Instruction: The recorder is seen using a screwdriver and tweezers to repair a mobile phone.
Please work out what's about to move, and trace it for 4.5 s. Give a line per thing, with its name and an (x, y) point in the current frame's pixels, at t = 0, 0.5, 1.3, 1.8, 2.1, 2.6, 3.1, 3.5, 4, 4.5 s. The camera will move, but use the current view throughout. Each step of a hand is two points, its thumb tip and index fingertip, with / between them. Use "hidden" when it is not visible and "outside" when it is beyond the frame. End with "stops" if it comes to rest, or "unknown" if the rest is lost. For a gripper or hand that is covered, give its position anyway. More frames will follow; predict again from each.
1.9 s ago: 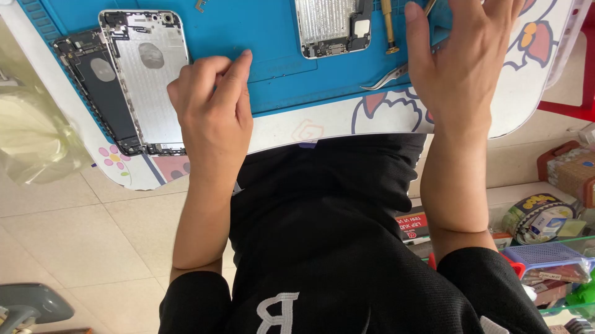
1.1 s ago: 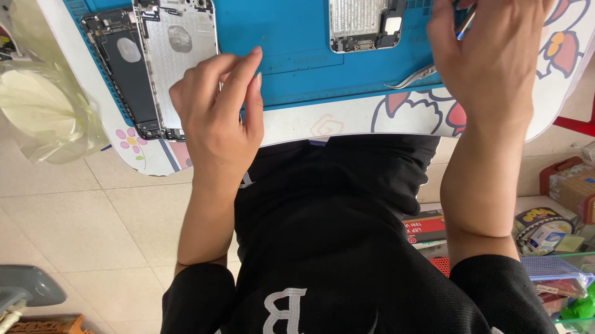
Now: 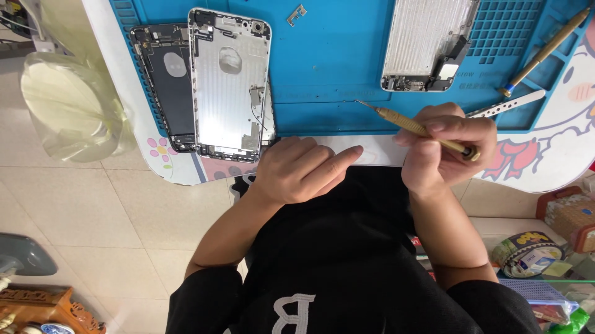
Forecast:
gold precision screwdriver with black band: (423, 131) (440, 148) (434, 164) (418, 128) (401, 122) (413, 128) (415, 143) (414, 142) (412, 143) (409, 141)
left hand: (338, 155)/(356, 146) (346, 178)/(350, 169) (348, 178)/(347, 166) (350, 177)/(347, 166) (349, 177)/(347, 165) (342, 163)/(346, 157) (346, 145)/(341, 129) (347, 143)/(341, 136) (346, 144)/(338, 137) (344, 141)/(336, 135)
right hand: (427, 140)/(442, 125) (471, 169)/(451, 146) (464, 182)/(425, 165) (447, 151)/(426, 129) (406, 130)/(397, 118) (424, 140)/(405, 127) (440, 157)/(414, 139) (437, 157)/(414, 139) (432, 157)/(409, 139) (429, 151)/(404, 136)

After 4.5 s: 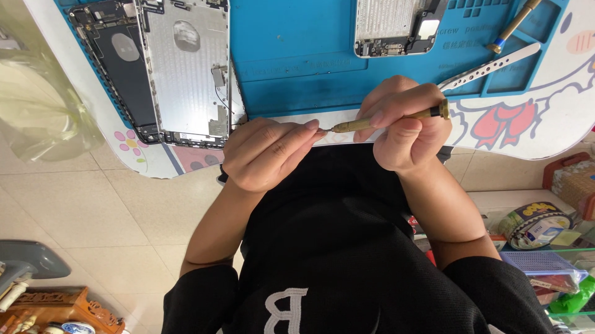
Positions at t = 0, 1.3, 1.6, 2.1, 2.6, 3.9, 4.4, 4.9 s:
gold precision screwdriver with black band: (387, 121) (520, 54) (521, 51) (525, 48) (521, 51) (469, 64) (478, 53) (482, 60)
left hand: (320, 126)/(310, 121) (395, 82)/(430, 34) (390, 85)/(437, 39) (377, 79)/(425, 39) (387, 69)/(422, 31) (381, 65)/(412, 35) (382, 57)/(419, 38) (376, 60)/(416, 42)
right hand: (408, 131)/(383, 115) (484, 48)/(496, 37) (496, 45)/(499, 39) (492, 44)/(499, 35) (486, 47)/(494, 35) (432, 79)/(494, 55) (483, 69)/(483, 61) (450, 72)/(501, 68)

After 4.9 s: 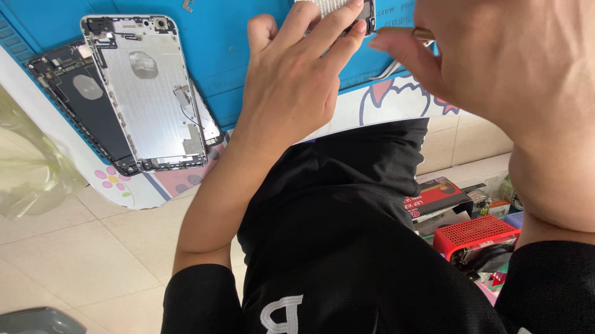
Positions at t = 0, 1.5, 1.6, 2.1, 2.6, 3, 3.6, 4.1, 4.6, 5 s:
gold precision screwdriver with black band: (423, 33) (434, 27) (426, 23) (431, 16) (452, 13) (471, 28) (380, 104) (335, 87) (329, 87) (309, 100)
left hand: (322, 57)/(353, 31) (328, 63)/(360, 31) (321, 64)/(357, 31) (330, 63)/(364, 29) (330, 64)/(363, 27) (328, 64)/(367, 29) (311, 137)/(305, 128) (252, 104)/(243, 98) (253, 108)/(243, 97) (256, 110)/(238, 98)
right hand: (396, 52)/(444, 37) (409, 38)/(451, 39) (406, 44)/(433, 26) (415, 38)/(435, 23) (458, 12)/(440, 21) (475, 25)/(448, 30) (381, 102)/(372, 96) (325, 88)/(330, 78) (322, 89)/(327, 76) (297, 97)/(292, 92)

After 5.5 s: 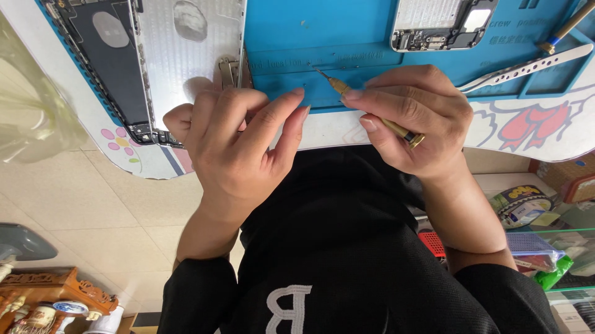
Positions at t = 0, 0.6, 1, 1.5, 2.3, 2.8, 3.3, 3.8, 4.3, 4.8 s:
gold precision screwdriver with black band: (374, 111) (372, 107) (389, 124) (441, 157) (448, 163) (450, 167) (447, 165) (451, 161) stops
left hand: (310, 111)/(300, 95) (302, 108)/(296, 87) (313, 104)/(303, 77) (375, 132)/(371, 97) (371, 145)/(361, 131) (364, 167)/(354, 156) stops
right hand: (361, 107)/(358, 94) (360, 104)/(355, 94) (377, 119)/(369, 105) (441, 162)/(422, 147) (460, 169)/(428, 155) (462, 172)/(433, 164) (458, 170)/(428, 161) (467, 168)/(432, 159) (463, 166)/(430, 156) (463, 164)/(430, 155)

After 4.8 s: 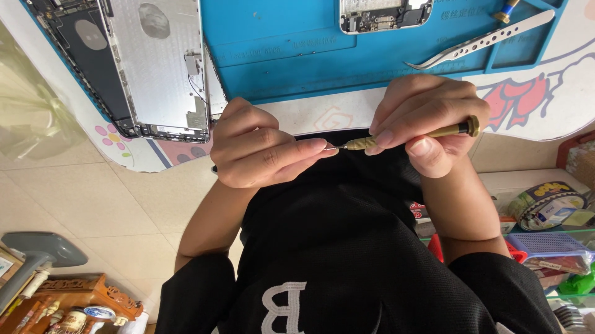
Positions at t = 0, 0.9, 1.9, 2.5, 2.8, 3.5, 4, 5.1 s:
gold precision screwdriver with black band: (404, 136) (532, 14) (492, 30) (465, 56) (464, 42) (480, 34) (492, 38) (466, 41)
left hand: (335, 155)/(319, 143) (358, 49)/(404, 13) (360, 48)/(406, 9) (362, 50)/(406, 11) (351, 59)/(396, 20) (343, 65)/(389, 32) (346, 64)/(397, 25) (348, 63)/(397, 29)
right hand: (413, 139)/(390, 135) (502, 12)/outside (460, 16)/(472, 12) (423, 31)/(448, 23) (431, 46)/(467, 16) (443, 46)/(466, 38) (466, 35)/(473, 30) (468, 50)/(510, 40)

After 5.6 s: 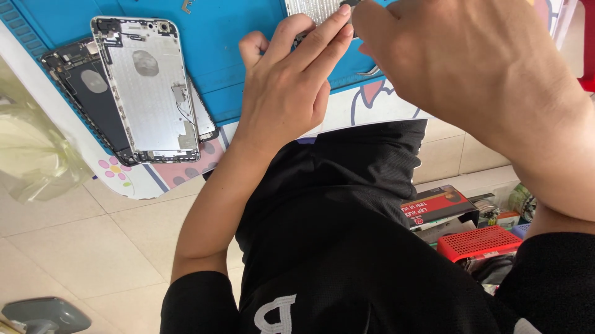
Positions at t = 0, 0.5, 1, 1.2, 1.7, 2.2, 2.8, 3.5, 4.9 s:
gold precision screwdriver with black band: (392, 31) (394, 36) (423, 77) (355, 94) (346, 75) (336, 82) (347, 104) (348, 103) (340, 107)
left hand: (311, 65)/(341, 32) (310, 71)/(339, 32) (235, 106)/(243, 84) (239, 126)/(241, 112) (248, 132)/(248, 123) (250, 132)/(253, 125) (309, 130)/(282, 112) (303, 132)/(278, 118) (302, 135)/(269, 127)
right hand: (413, 18)/(415, 14) (378, 46)/(398, 43) (404, 74)/(426, 61) (344, 97)/(357, 90) (334, 79)/(343, 65) (320, 81)/(330, 72) (338, 109)/(342, 101) (341, 107)/(345, 100) (328, 116)/(330, 105)

